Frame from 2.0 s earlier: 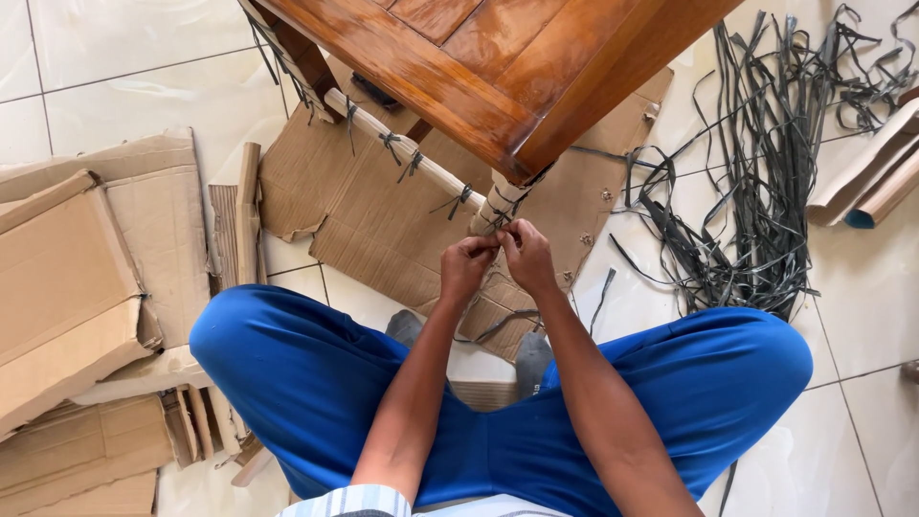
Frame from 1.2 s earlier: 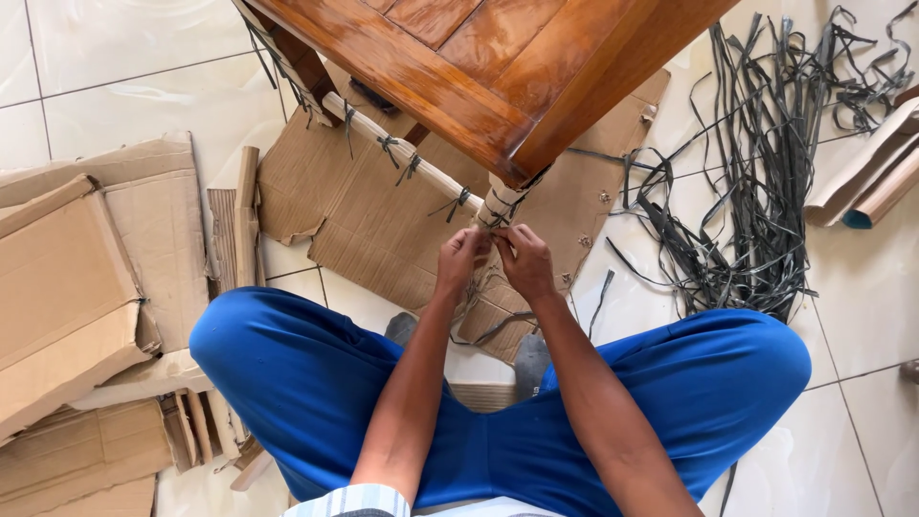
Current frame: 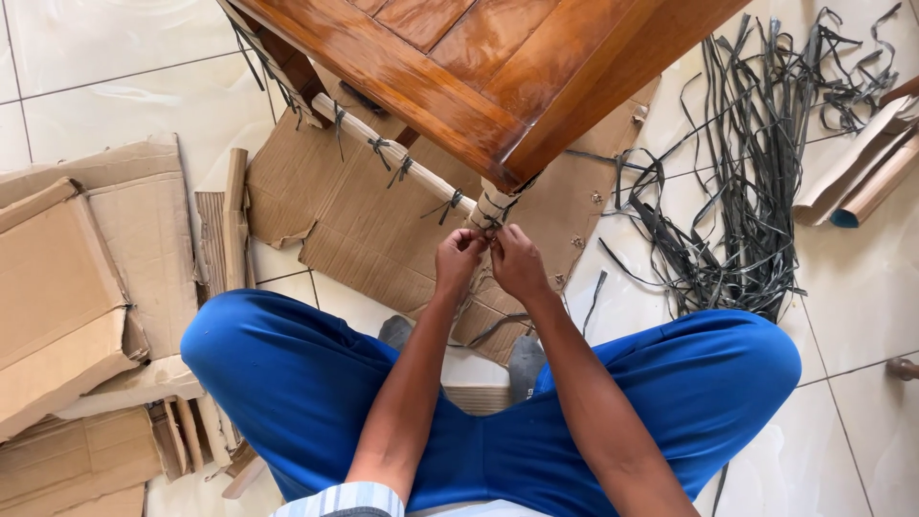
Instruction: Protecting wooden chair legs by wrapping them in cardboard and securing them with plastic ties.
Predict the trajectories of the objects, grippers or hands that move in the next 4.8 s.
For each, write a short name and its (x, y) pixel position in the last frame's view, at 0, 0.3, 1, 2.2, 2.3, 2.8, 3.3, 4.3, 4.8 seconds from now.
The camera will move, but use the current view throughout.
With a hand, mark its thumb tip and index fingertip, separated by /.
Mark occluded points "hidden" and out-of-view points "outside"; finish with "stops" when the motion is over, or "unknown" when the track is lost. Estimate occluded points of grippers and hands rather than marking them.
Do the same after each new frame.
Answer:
black plastic tie: (497, 325) (497, 325) (497, 325) (497, 325) (497, 325) (497, 325) (497, 325) (549, 275) (535, 257)
left hand: (484, 242)/(482, 237) (485, 246)/(481, 238) (481, 243)/(479, 241) (485, 254)/(484, 248) (482, 255)/(482, 248) (481, 257)/(483, 251) (494, 261)/(494, 258) (517, 286)/(516, 285) (507, 265)/(508, 264)
right hand: (492, 247)/(493, 244) (490, 249)/(490, 245) (500, 231)/(500, 234) (510, 222)/(514, 211) (509, 222)/(514, 209) (516, 212)/(523, 200) (566, 216)/(567, 214) (556, 259)/(556, 253) (542, 249)/(541, 260)

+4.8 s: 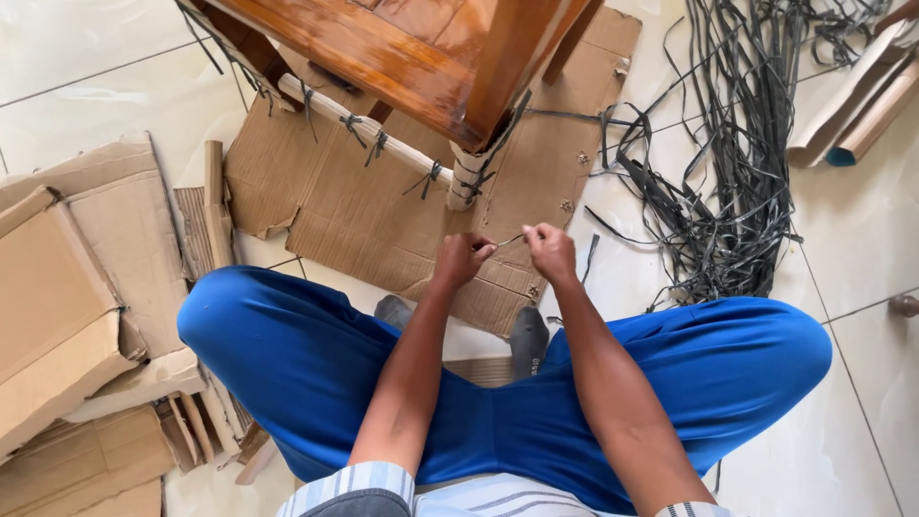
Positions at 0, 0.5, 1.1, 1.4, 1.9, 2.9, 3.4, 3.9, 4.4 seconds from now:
black plastic tie: (508, 240) (475, 237) (501, 217) (462, 223) (447, 220) (462, 222) (465, 232) stops
left hand: (490, 250)/(491, 249) (475, 244)/(474, 238) (446, 220)/(446, 214) (457, 222)/(460, 223) (460, 233)/(459, 229) (464, 229)/(463, 232) (473, 239)/(472, 234) (478, 237)/(475, 238) (479, 242)/(475, 242)
right hand: (523, 231)/(525, 243) (489, 234)/(485, 232) (541, 216)/(544, 221) (505, 212)/(509, 206) (461, 198)/(462, 197) (490, 230)/(491, 228) (481, 251)/(477, 243) (478, 265)/(471, 259) (478, 230)/(479, 224)

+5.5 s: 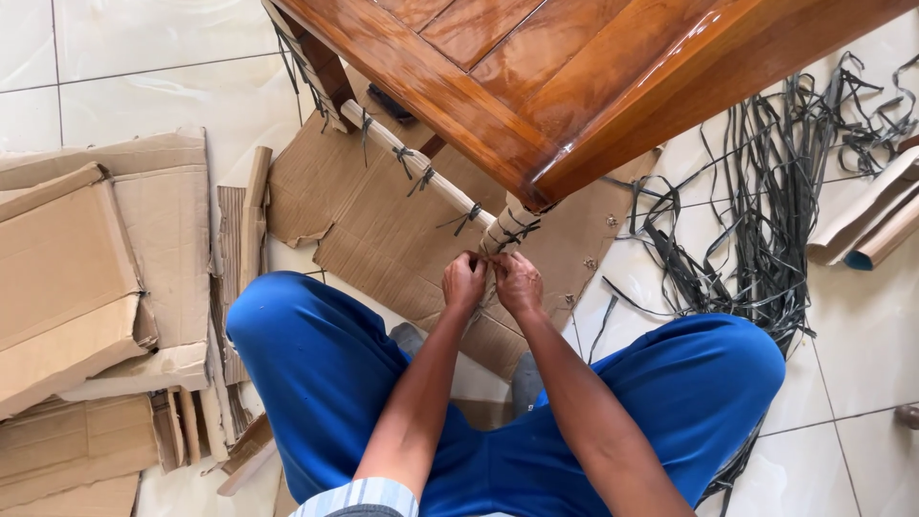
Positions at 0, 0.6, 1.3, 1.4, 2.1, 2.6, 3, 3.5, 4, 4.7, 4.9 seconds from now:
right hand: (496, 266)/(489, 261) (496, 263)/(496, 259) (500, 262)/(498, 255) (499, 262)/(497, 256) (500, 260)/(497, 257) (498, 259)/(495, 258) (497, 264)/(494, 259) (502, 266)/(501, 256) (523, 244)/(528, 247) (516, 254)/(516, 249) (512, 258)/(510, 251)

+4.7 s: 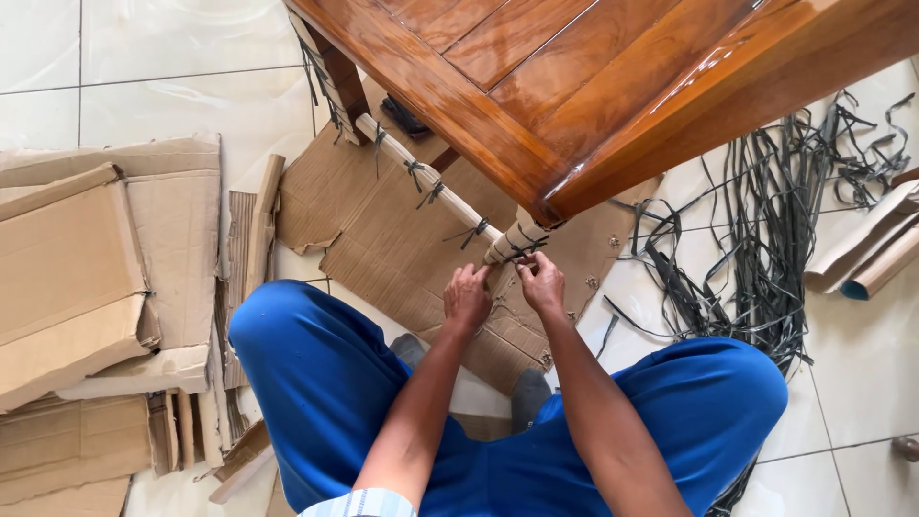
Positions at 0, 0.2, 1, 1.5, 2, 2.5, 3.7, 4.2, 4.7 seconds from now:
left hand: (480, 288)/(490, 272) (481, 287)/(491, 271) (491, 281)/(491, 279) (487, 261)/(490, 273) (497, 273)/(495, 270) stops
right hand: (518, 269)/(519, 263) (515, 272)/(512, 265) (502, 274)/(497, 267) (504, 277)/(502, 272) (502, 278)/(502, 274) (505, 284)/(504, 276) (507, 281)/(506, 275) (509, 278)/(508, 273) (511, 275)/(512, 270)

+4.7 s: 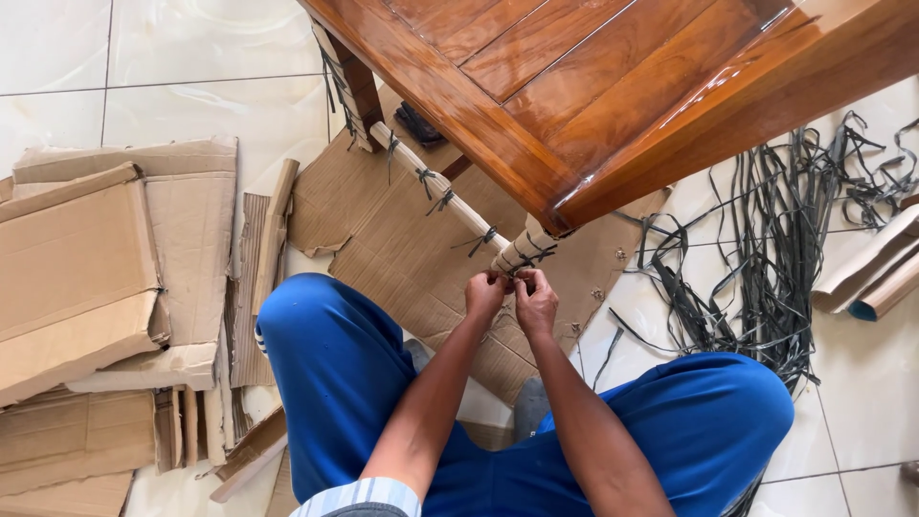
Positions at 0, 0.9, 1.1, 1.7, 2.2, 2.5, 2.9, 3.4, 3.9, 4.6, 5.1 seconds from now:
black plastic tie: (508, 276) (504, 278) (505, 275) (504, 271) (512, 268) (510, 268) (505, 273) (503, 274) (505, 273) (509, 251) (509, 251)
short black plastic tie: (609, 353) (609, 353) (609, 353) (609, 353) (609, 353) (609, 353) (609, 353) (609, 353) (609, 353) (610, 321) (597, 312)
left hand: (507, 280)/(507, 279) (501, 278)/(497, 278) (501, 274)/(494, 275) (498, 269)/(495, 271) (495, 264)/(494, 264) (496, 262)/(494, 267) (510, 275)/(507, 276) (505, 274)/(503, 275) (512, 280)/(507, 281) (535, 305)/(532, 303) (565, 312)/(564, 305)
right hand: (516, 280)/(517, 275) (506, 286)/(503, 278) (507, 283)/(505, 276) (517, 284)/(517, 278) (529, 275)/(532, 279) (526, 276)/(531, 280) (510, 292)/(513, 293) (509, 294)/(511, 298) (524, 305)/(526, 303) (580, 336)/(581, 335) (588, 299)/(584, 299)

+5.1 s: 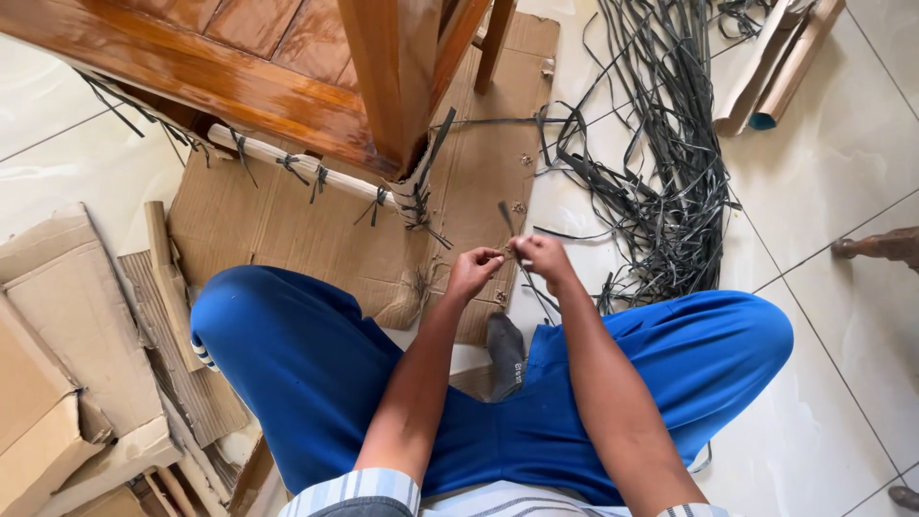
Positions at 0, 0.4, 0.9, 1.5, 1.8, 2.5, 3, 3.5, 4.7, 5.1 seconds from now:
short black plastic tie: (518, 254) (493, 274) (497, 268) (476, 254) (488, 269) (505, 272) (490, 262) (466, 268) (476, 319) (483, 321)
long black plastic tie: (570, 237) (569, 233) (565, 238) (527, 242) (532, 246) (543, 269) (514, 252) (491, 275) (492, 292) (495, 293)
left hand: (502, 262)/(500, 254) (483, 269)/(483, 267) (480, 274)/(479, 271) (482, 271)/(486, 265) (497, 270)/(498, 278) (513, 280)/(513, 276) (494, 251)/(499, 253) (452, 250)/(455, 249) (442, 280)/(443, 270) (414, 277)/(421, 270)
right hand: (516, 241)/(514, 242) (545, 250)/(544, 246) (554, 259)/(553, 242) (476, 250)/(470, 250) (502, 252)/(498, 246) (589, 253)/(594, 250) (497, 227)/(489, 226) (466, 255)/(472, 258) (436, 239)/(435, 235) (483, 242)/(479, 244)

